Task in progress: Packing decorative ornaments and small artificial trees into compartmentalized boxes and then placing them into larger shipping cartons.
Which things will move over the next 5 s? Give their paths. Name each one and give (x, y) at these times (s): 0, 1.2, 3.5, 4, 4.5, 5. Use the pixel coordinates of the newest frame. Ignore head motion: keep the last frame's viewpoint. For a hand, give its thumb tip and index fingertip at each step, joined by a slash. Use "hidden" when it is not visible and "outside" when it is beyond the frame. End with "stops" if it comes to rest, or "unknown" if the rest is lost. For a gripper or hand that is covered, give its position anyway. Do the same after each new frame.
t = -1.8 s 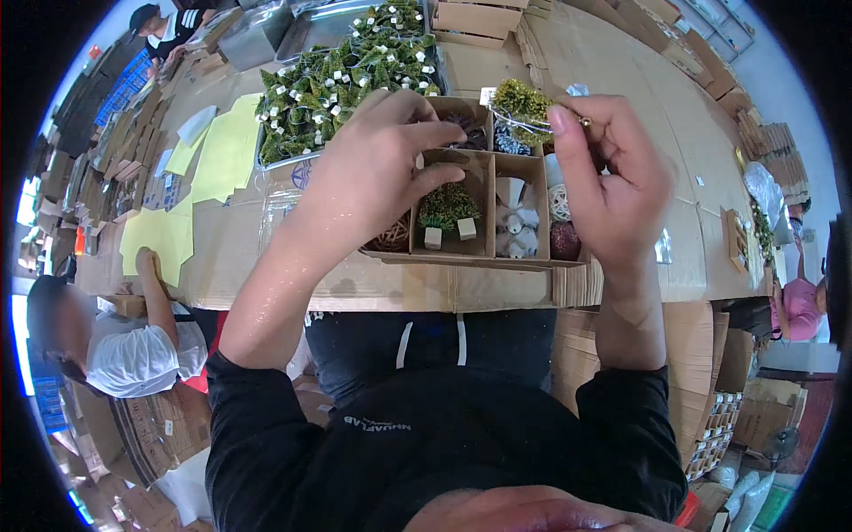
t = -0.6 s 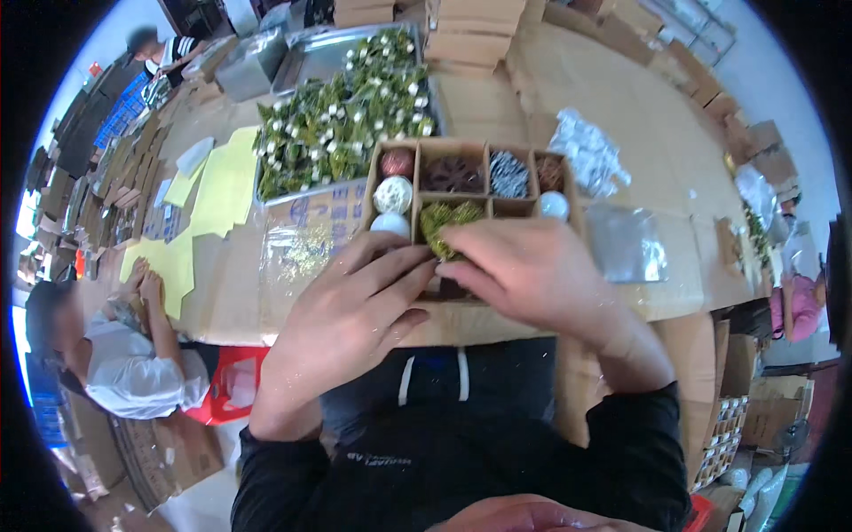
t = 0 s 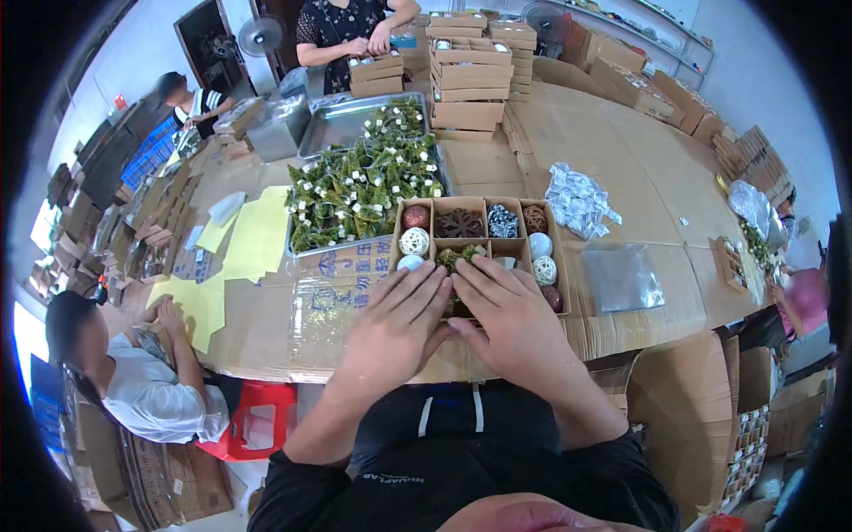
clear plastic cover sheet: (622, 277) (623, 272) (624, 282) (553, 161) (486, 252) (472, 290)
left hand: (448, 327)/(447, 281) (497, 335)/(477, 242) unknown
right hand: (459, 323)/(461, 277) (599, 271)/(606, 270) (609, 276)/(606, 277) (691, 181)/(678, 171) (577, 243)/(573, 225) (559, 285)/(555, 261)

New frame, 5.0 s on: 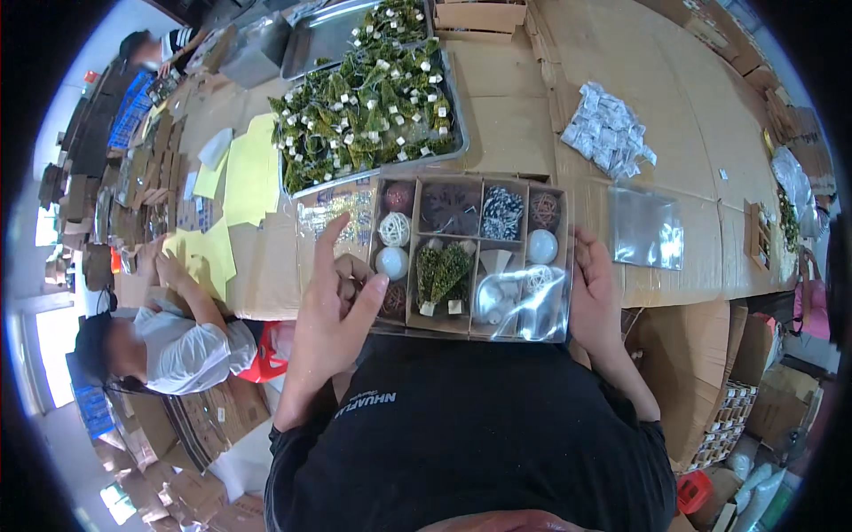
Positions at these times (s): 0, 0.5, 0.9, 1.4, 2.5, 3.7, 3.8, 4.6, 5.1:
clear plastic cover sheet: (471, 258) (470, 258) (471, 254) (469, 269) (233, 204) (258, 192) (269, 201) (318, 199) (464, 246)
small white sachet: hidden hidden hidden hidden hidden (613, 147) (608, 122) (480, 292) (478, 284)
left hand: (380, 286)/(346, 225) (381, 274)/(369, 252) (383, 268)/(371, 251) (365, 328)/(340, 271) (221, 299)/(233, 268) (242, 289)/(256, 256) (245, 289)/(258, 260) (248, 286)/(269, 253) (369, 258)/(375, 228)
right hand: (566, 260)/(566, 231) (566, 252)/(565, 229) (591, 239)/(580, 230) (633, 171)/(621, 171) (583, 156)/(587, 146) (602, 139)/(604, 136) (601, 127)/(599, 121) (507, 298)/(486, 281) (640, 218)/(620, 194)

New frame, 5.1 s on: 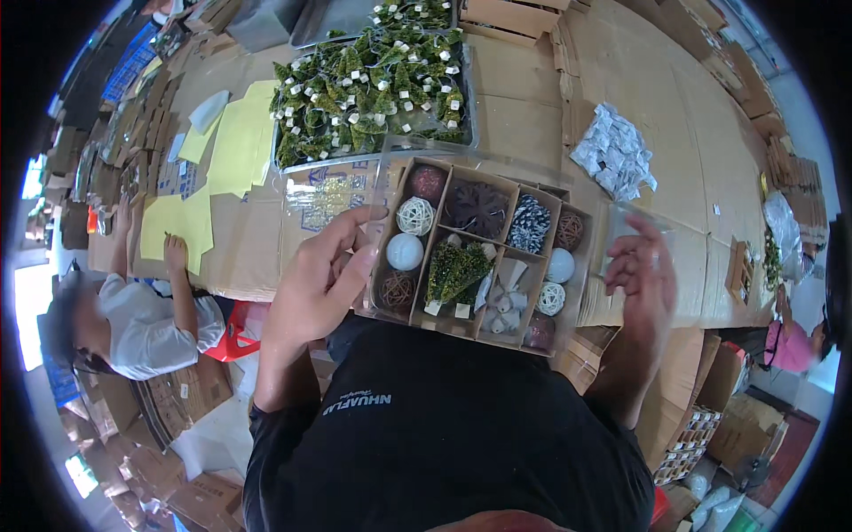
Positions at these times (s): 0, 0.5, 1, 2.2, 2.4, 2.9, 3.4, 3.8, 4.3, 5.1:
small green artificial trees: (457, 270) (457, 270) (457, 270) (457, 270) (457, 270) (457, 270) (457, 270) (457, 270) (457, 270) (349, 330)
clear plastic cover sheet: (473, 249) (488, 260) (491, 259) (471, 263) (466, 262) (463, 271) (459, 273) (457, 282) (466, 277) (328, 339)
divided cardboard box of ornaments: (479, 253) (479, 253) (479, 253) (479, 253) (479, 253) (479, 253) (479, 253) (479, 253) (479, 253) (324, 345)
left hand: (369, 250)/(377, 217) (392, 272)/(371, 224) (401, 274)/(373, 216) (384, 274)/(359, 225) (381, 265)/(367, 236) (391, 285)/(371, 250) (403, 326)/(376, 307) (404, 362)/(379, 338) (404, 349)/(386, 334) (277, 315)/(305, 276)
right hand: (651, 246)/(633, 218) (594, 266)/(590, 233) (591, 303)/(604, 241) (565, 302)/(583, 256) (563, 295)/(580, 254) (569, 281)/(569, 251) (567, 269)/(569, 249) (564, 274)/(561, 259) (571, 274)/(565, 278) (447, 369)/(443, 327)

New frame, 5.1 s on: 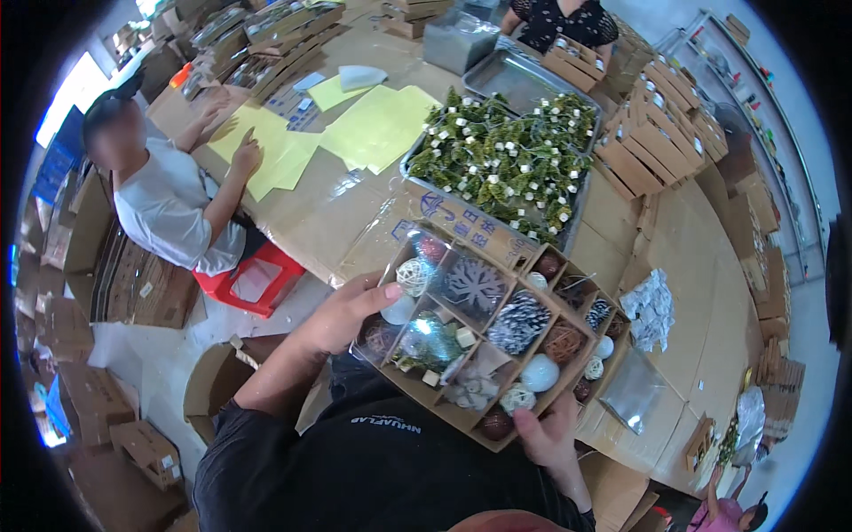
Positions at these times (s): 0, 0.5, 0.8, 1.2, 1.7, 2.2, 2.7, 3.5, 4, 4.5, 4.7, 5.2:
small green artificial trees: (431, 342) (345, 293) (298, 189) hidden hidden hidden hidden hidden hidden hidden hidden hidden
clear plastic cover sheet: (473, 334) (358, 276) (318, 187) (320, 179) (320, 179) (320, 179) hidden hidden hidden hidden hidden hidden
divided cardboard box of ornaments: (473, 336) (356, 278) (317, 190) (218, 159) (218, 159) (218, 159) (218, 159) (218, 159) hidden hidden hidden hidden
left hand: (403, 288)/(421, 274) (304, 232)/(319, 232) (303, 208)/(290, 214) (409, 277)/(404, 262) (440, 287)/(433, 286) (441, 290)/(433, 288) (440, 283)/(432, 282) stops
right hand: (513, 410)/(515, 378) (425, 385)/(432, 356) (449, 410)/(452, 392) (522, 419)/(525, 408) (627, 408)/(628, 400) (584, 222)/(584, 217) (551, 180)/(555, 176) (548, 178)/(556, 175) (552, 152)/(558, 152) (542, 154)/(542, 156) (577, 116)/(574, 120) (591, 121)/(582, 123)

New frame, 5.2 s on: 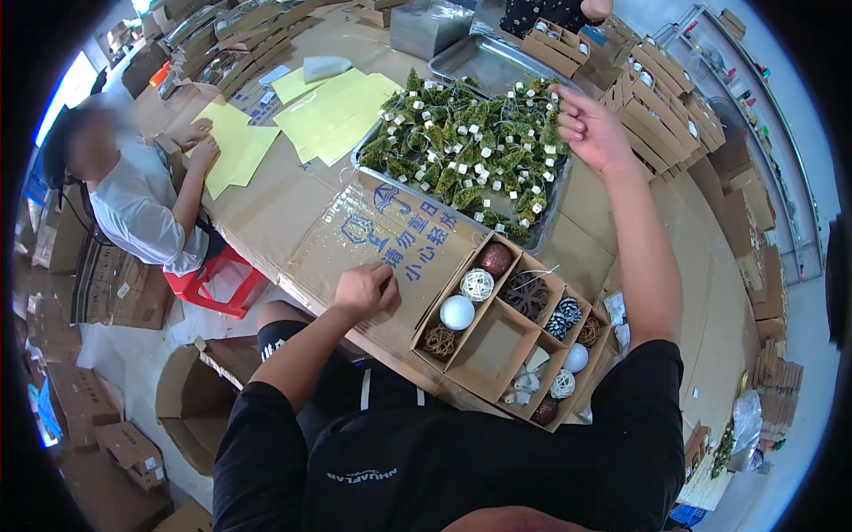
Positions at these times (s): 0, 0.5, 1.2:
right hand: (562, 91)/(552, 95) (501, 147)/(504, 140) (506, 136)/(507, 143)

